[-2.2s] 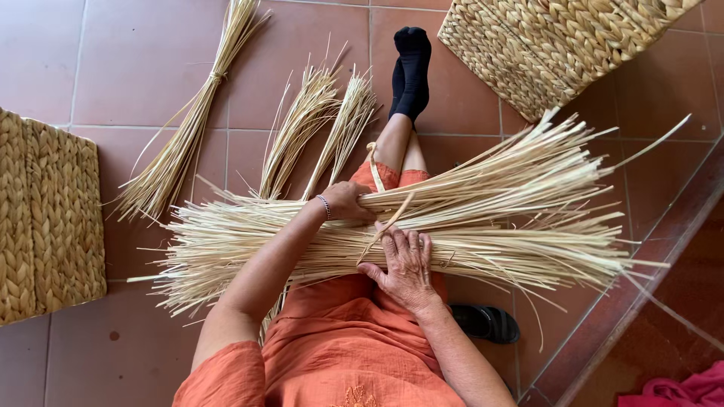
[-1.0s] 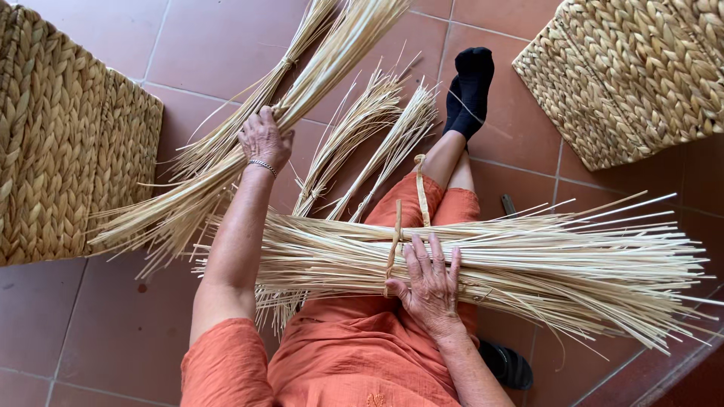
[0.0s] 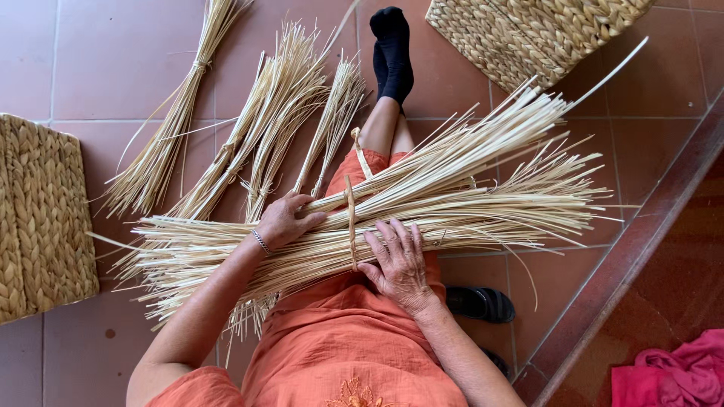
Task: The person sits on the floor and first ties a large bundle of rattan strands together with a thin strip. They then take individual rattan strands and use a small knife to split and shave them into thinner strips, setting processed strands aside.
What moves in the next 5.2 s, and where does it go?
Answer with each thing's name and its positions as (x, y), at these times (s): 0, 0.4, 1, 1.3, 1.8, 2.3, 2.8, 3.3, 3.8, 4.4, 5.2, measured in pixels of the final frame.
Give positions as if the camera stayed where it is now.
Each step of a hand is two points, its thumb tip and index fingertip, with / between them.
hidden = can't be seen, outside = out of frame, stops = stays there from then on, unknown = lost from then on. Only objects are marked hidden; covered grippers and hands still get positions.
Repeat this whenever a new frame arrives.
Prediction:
tied rattan bundle: (345, 201) (343, 198) (341, 200) (334, 195) (320, 190) (321, 199) (241, 153) (271, 162) stops
large rattan bundle with a tie strip: (362, 240) (363, 237) (361, 237) (359, 243) (357, 239) (357, 240) (355, 235) (354, 234) (363, 235) (377, 216) (353, 215)
left hand: (326, 217)/(314, 202) (328, 210)/(320, 205) (334, 231)/(328, 210) (333, 210)/(321, 207) (322, 202)/(320, 201) (325, 222)/(324, 203) (269, 160)/(256, 143) (336, 237)/(327, 217) (331, 264)/(340, 223) (337, 245)/(337, 197) (310, 154)/(316, 157)
right hand: (356, 266)/(366, 231) (360, 260)/(371, 226) (359, 259)/(371, 223) (361, 258)/(374, 223) (359, 253)/(370, 217) (358, 256)/(368, 220) (358, 250)/(367, 215) (357, 249)/(366, 211) (393, 260)/(373, 259) (384, 210)/(387, 196) (371, 204)/(369, 198)

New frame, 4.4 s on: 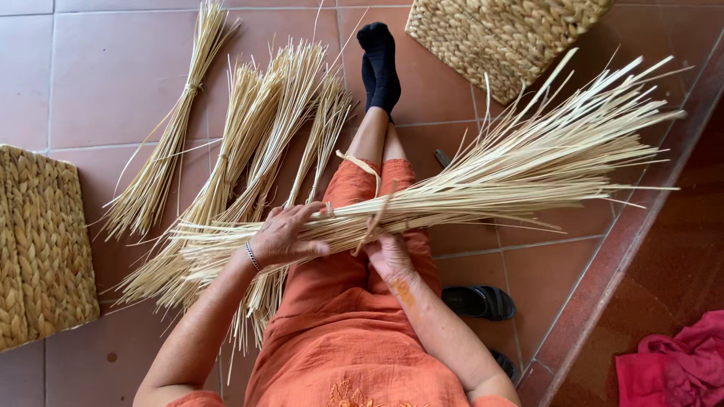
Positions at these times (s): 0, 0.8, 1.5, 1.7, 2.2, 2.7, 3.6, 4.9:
large rattan bundle with a tie strip: (364, 224) (339, 221) (355, 207) (358, 208) (380, 173) (373, 181) (377, 195) (377, 195)
thin bundle of rattan strands: hidden (312, 164) (320, 132) (319, 153) (318, 161) (333, 192) (424, 289) (420, 281)
left hand: (326, 255)/(324, 208) (294, 167)/(302, 170) (322, 135)/(312, 134) (319, 156)/(311, 152) (320, 165)/(308, 159) (332, 197)/(319, 197) (420, 300)/(412, 292) (418, 296)/(420, 273)
right hand: (370, 218)/(373, 204) (357, 213)/(356, 207) (369, 200)/(365, 195) (371, 198)/(370, 191) (395, 160)/(395, 155) (378, 195)/(371, 196) (448, 290)/(447, 278) (468, 268)/(453, 275)

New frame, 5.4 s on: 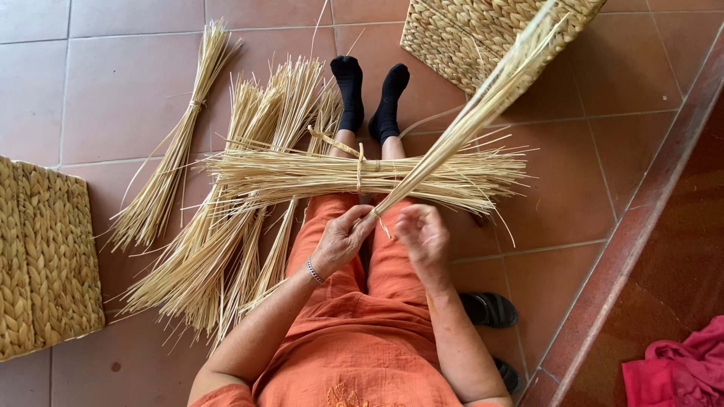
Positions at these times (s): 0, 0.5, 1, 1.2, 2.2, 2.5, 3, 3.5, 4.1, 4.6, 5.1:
large rattan bundle with a tie strip: (359, 175) (359, 175) (359, 175) (359, 175) (359, 175) (359, 175) (359, 175) (345, 160) (332, 152) (208, 171) (240, 141)
thin bundle of rattan strands: (377, 211) (378, 207) (383, 220) (382, 220) (368, 227) (354, 211) (401, 234) (409, 228) (405, 221) (402, 226) (391, 238)
left hand: (374, 219)/(375, 210) (373, 218)/(376, 198) (379, 224)/(376, 227) (374, 221)/(378, 220) (368, 230)/(363, 225) (343, 204)/(355, 220) (375, 259)/(374, 241) (340, 193)/(360, 127) (334, 140)/(333, 127) (207, 175)/(195, 155) (300, 277)/(311, 237)
right hand: (401, 223)/(404, 216) (387, 220)/(388, 225) (399, 235)/(397, 268) (386, 243)/(389, 242) (371, 241)/(373, 237) (354, 257)/(363, 256) (417, 208)/(403, 206) (427, 208)/(417, 214) (422, 202)/(412, 207) (420, 204)/(410, 208) (409, 217)/(396, 223)

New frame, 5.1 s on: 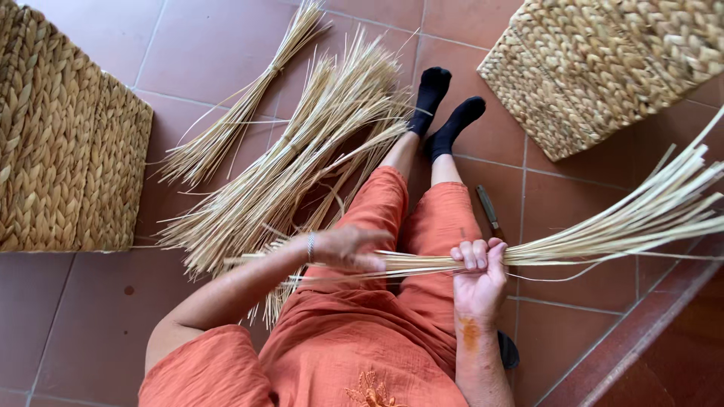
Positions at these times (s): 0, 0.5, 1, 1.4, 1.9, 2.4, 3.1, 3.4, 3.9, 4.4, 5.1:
thin bundle of rattan strands: (481, 259) (524, 279) (612, 280) (595, 197) (496, 147) (503, 151) (543, 149) (529, 153) (516, 207) (477, 241) (512, 201)
knife with wooden handle: (496, 226) (496, 226) (496, 226) (496, 226) (496, 226) (496, 226) (498, 215) (480, 231) (522, 271) (539, 293) (485, 283)
thin wispy rattan strip: hidden hidden (488, 259) (564, 291) (674, 367) (690, 404) (621, 363) stops
left hand: (382, 270)/(391, 235) (387, 266)/(381, 245) (462, 229)/(460, 222) (475, 182)/(466, 174) (407, 130)/(399, 129) (412, 137)/(402, 136) (458, 163)/(453, 160) (456, 171)/(450, 169) (460, 207)/(454, 208) (424, 230)/(426, 230) (441, 229)/(442, 232)
right hand: (504, 244)/(491, 247) (559, 251)/(547, 249) (617, 266)/(600, 264) outside/(698, 297) outside outside (525, 206)/(538, 188) (499, 211)/(507, 207) (560, 258)/(550, 257) (578, 287)/(581, 281) (525, 248)/(521, 228)

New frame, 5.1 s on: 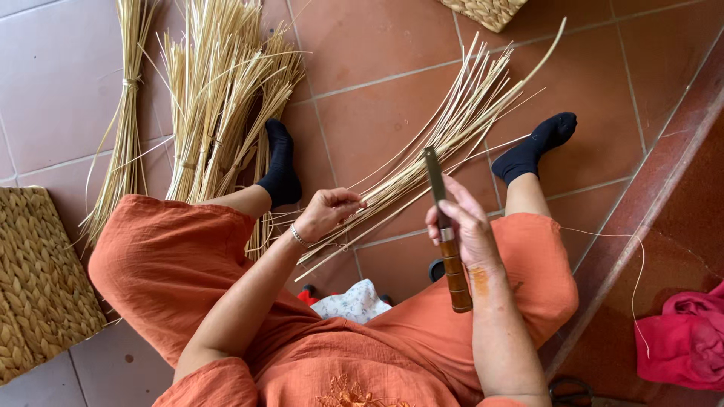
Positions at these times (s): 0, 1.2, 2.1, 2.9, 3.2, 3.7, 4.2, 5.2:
knife with wooden handle: (445, 228) (481, 172) (384, 217) (473, 183) (528, 180) (416, 199) (397, 211) (451, 166)
single long rattan strand: (436, 162) (447, 117) (449, 54) (517, 89) (432, 104) (482, 45) (382, 99) (431, 104)
left hand: (361, 205)/(365, 206) (287, 176)/(283, 168) (317, 191)/(332, 195) (311, 202)/(319, 213) (285, 193)/(294, 205) (320, 214)/(330, 225) (335, 206)/(355, 210) (312, 244)/(317, 246)
right hand: (445, 202)/(439, 174) (483, 142)/(491, 106) (352, 193)/(345, 159) (473, 150)/(485, 110) (539, 146)/(568, 100) (401, 168)/(405, 122) (376, 185)/(371, 148) (436, 134)/(446, 94)

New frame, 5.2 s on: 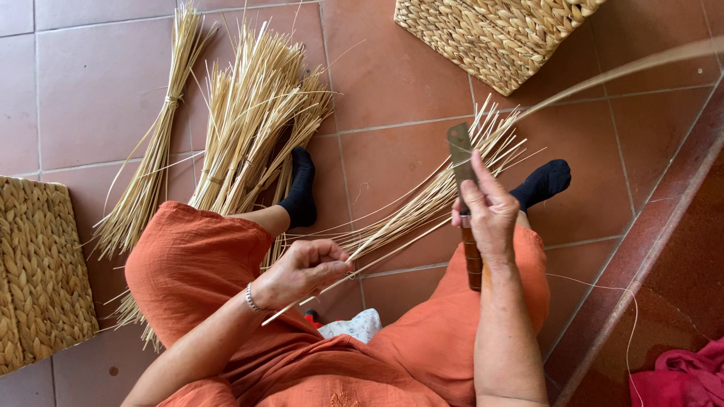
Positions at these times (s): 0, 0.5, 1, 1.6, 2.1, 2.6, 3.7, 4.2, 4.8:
knife with wooden handle: (467, 211) (587, 188) (482, 260) (396, 267) (458, 246) (406, 263) (436, 258) (449, 255) (458, 249)
single long rattan strand: (464, 158) (425, 192) (401, 180) (432, 159) (469, 161) (467, 177) (509, 181) (503, 186) (496, 190)
left hand: (345, 268)/(348, 271) (269, 298)/(274, 303) (340, 251)/(345, 247) (361, 247)/(370, 237) (354, 253)/(358, 251) (374, 228)/(377, 222) (390, 242)/(387, 240) (376, 251)/(375, 251) (361, 258)/(361, 257)
right hand: (464, 183)/(475, 151) (607, 160)/(635, 132) (482, 233)/(489, 179) (387, 261)/(380, 225) (461, 212)/(454, 173) (396, 239)/(393, 210) (430, 232)/(430, 227) (443, 230)/(446, 223) (455, 222)/(458, 216)

